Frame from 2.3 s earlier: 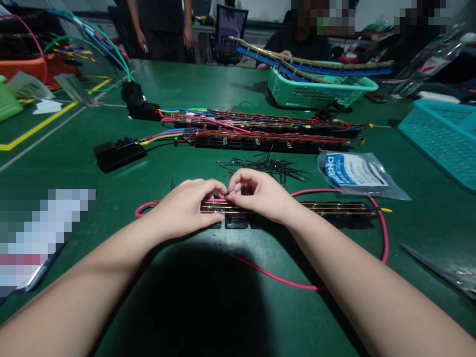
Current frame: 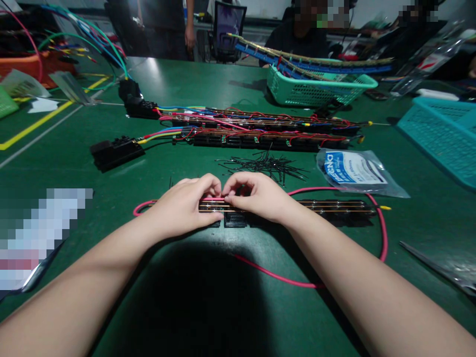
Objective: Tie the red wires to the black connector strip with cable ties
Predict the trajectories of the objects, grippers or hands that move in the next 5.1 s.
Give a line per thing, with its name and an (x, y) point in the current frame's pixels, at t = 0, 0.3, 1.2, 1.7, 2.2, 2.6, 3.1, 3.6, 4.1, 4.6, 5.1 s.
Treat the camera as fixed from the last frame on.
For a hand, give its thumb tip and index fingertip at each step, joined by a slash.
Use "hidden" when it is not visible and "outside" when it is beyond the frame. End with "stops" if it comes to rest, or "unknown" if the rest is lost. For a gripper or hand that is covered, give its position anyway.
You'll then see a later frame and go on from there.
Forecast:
left hand: (221, 214)/(219, 195) (221, 214)/(219, 194) (222, 215)/(221, 200) (223, 214)/(222, 199) (220, 199)/(224, 197) (222, 196)/(224, 196) (229, 187)/(227, 190) (226, 187)/(225, 189) (223, 184)/(222, 185) stops

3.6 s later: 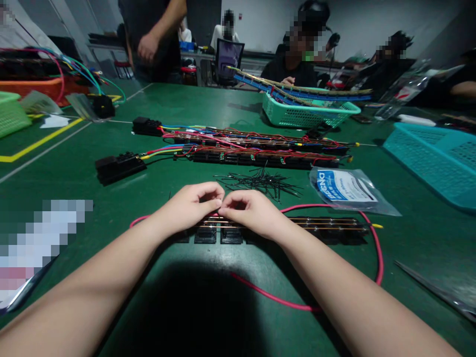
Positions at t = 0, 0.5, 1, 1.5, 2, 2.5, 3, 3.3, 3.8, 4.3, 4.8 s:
left hand: (223, 203)/(221, 204) (220, 200)/(219, 200) (219, 198)/(218, 198) (220, 196)/(219, 198) (220, 196)/(219, 198) (219, 196)/(219, 197) (224, 201)/(221, 202) (221, 202)/(220, 201) (220, 199)/(221, 200) (219, 192)/(219, 190) (224, 216)/(218, 215)
right hand: (219, 210)/(222, 214) (220, 211)/(222, 215) (221, 211)/(222, 217) (224, 212)/(224, 217) (226, 212)/(222, 215) (227, 213)/(222, 216) (227, 216)/(225, 216) (230, 213)/(223, 214) (229, 213)/(221, 216) (237, 193)/(236, 192) (232, 195)/(232, 199)

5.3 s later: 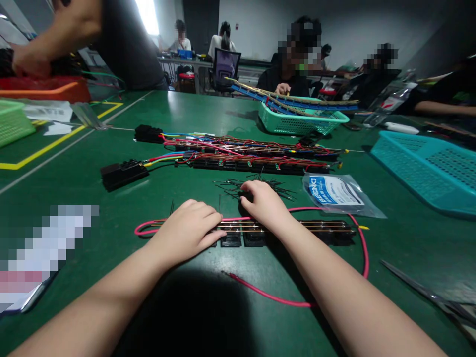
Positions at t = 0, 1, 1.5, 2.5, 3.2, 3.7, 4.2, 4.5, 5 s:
black connector strip with red wires: (253, 233) (252, 233) (252, 232) (252, 232) (252, 232) (252, 232) (252, 232) (245, 230) (242, 231)
black cable tie: hidden (243, 195) (242, 184) (237, 195) (240, 195) (237, 196) (235, 193) (232, 197) (220, 211)
left hand: (224, 232)/(220, 224) (223, 231)/(219, 224) (225, 231)/(220, 224) (221, 227)/(220, 223) (221, 227)/(220, 223) (221, 228)/(220, 223) (219, 225)/(219, 222) (204, 218)/(207, 218) (215, 218)/(213, 217)
right hand: (243, 196)/(240, 191) (248, 196)/(246, 200) (240, 184)/(242, 172) (232, 196)/(235, 197) (237, 200)/(237, 198) (234, 199)/(235, 197) (234, 191)/(236, 191) (231, 196)/(234, 196) (221, 213)/(222, 210)

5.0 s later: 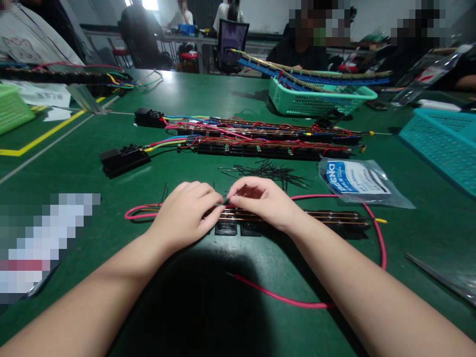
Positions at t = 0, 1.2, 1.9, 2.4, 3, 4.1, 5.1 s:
black connector strip with red wires: (251, 221) (251, 221) (252, 221) (246, 219) stops
black cable tie: (228, 199) (231, 193) (234, 194) (245, 195) (244, 195) (233, 192) (235, 193)
left hand: (222, 207)/(220, 206) (218, 205)/(215, 209) (229, 220)/(220, 206) (222, 222)/(216, 206) (230, 223)/(225, 205) stops
right hand: (229, 201)/(230, 198) (235, 187)/(239, 187) (239, 185)/(244, 184) (251, 182)/(251, 183) (249, 181)/(249, 186) (239, 192)/(236, 193) (243, 193)/(239, 195)

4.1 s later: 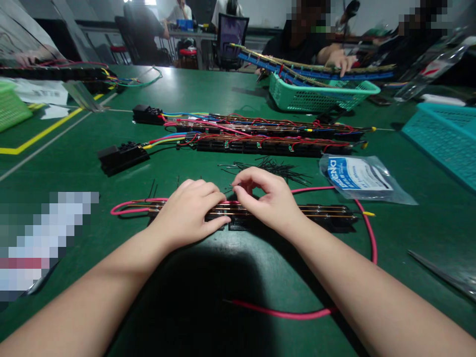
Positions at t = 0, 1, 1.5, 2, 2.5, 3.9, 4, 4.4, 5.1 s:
black cable tie: (233, 189) (235, 190) (230, 200) (228, 210) (228, 207) (229, 199) (229, 199) (228, 194) (230, 194)
left hand: (230, 220)/(224, 204) (230, 220)/(224, 204) (229, 219)/(223, 203) (228, 217)/(221, 204) (228, 217)/(217, 209) (227, 219)/(227, 188) (227, 218)/(227, 186) (228, 220)/(226, 193) (229, 219)/(227, 197)
right hand: (239, 189)/(235, 190) (242, 189)/(239, 192) (237, 204)/(238, 209) (235, 215)/(233, 216) (233, 214)/(235, 215) (236, 203)/(236, 203) (235, 202)/(235, 200) (230, 200)/(235, 195) (230, 199)/(237, 195)

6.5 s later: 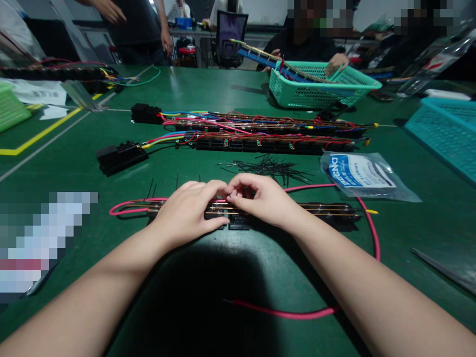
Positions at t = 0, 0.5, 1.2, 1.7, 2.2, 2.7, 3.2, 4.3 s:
left hand: (228, 218)/(228, 195) (228, 218)/(227, 196) (228, 219)/(226, 199) (228, 219)/(227, 199) (228, 218)/(227, 199) (226, 217)/(227, 200) (226, 217)/(226, 202) (229, 219)/(219, 203)
right hand: (231, 198)/(228, 196) (232, 198)/(229, 197) (231, 196)/(234, 200) (231, 195)/(234, 198) (231, 193)/(233, 197) (236, 189)/(235, 191) (237, 187)/(237, 187) (231, 195)/(231, 199)

